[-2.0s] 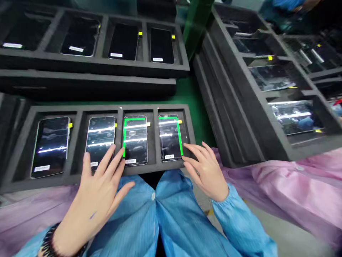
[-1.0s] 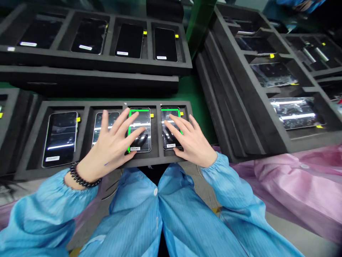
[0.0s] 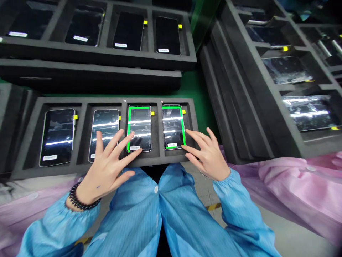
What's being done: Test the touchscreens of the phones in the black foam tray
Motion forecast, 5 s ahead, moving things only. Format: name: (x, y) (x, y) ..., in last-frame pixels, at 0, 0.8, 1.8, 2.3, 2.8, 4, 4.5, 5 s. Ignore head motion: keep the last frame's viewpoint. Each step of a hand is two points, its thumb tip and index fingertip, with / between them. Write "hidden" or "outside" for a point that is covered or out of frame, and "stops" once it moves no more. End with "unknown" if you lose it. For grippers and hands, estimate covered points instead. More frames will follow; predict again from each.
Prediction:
left hand: (134, 168)/(143, 151) (136, 168)/(149, 149) (133, 167)/(136, 151) (134, 163)/(129, 155) (128, 164)/(131, 155) (118, 145)/(122, 128) (127, 146)/(137, 134) (130, 153)/(138, 134)
right hand: (185, 153)/(181, 147) (192, 151)/(187, 148) (191, 149)/(183, 145) (192, 148)/(184, 144) (192, 149)/(184, 145) (183, 152)/(178, 149) (178, 151)/(171, 144) (179, 150)/(171, 144)

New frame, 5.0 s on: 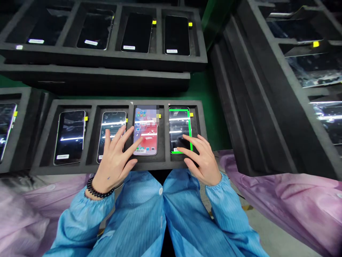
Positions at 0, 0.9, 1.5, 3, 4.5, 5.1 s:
left hand: (136, 157)/(144, 138) (140, 163)/(148, 143) (135, 155)/(140, 135) (116, 142)/(121, 124) (111, 144)/(120, 127) (110, 144)/(120, 127)
right hand: (186, 156)/(177, 149) (186, 155)/(179, 149) (186, 155)/(178, 149) (162, 160)/(157, 152) (156, 150)/(153, 146) (136, 162)/(133, 152)

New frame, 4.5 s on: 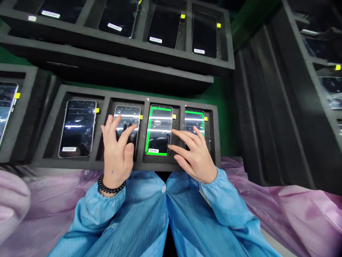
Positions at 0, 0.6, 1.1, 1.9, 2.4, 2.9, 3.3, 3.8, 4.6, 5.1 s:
right hand: (174, 154)/(168, 148) (151, 163)/(147, 152) (174, 124)/(172, 116) (170, 121)/(171, 114) (168, 161)/(167, 157) (171, 159)/(167, 157) (172, 160)/(167, 157) (152, 163)/(149, 154) (166, 153)/(160, 145) (210, 122)/(206, 117)

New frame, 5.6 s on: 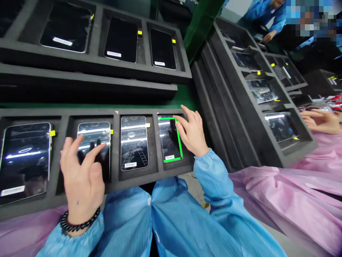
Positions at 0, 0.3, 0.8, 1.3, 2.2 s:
left hand: (97, 164)/(106, 143) (98, 164)/(106, 143) (100, 164)/(108, 142) (101, 164)/(105, 143) (105, 164)/(108, 141)
right hand: (175, 123)/(172, 118) (160, 127)/(158, 121) (165, 158)/(161, 152) (171, 166)/(166, 164) (190, 161)/(181, 159)

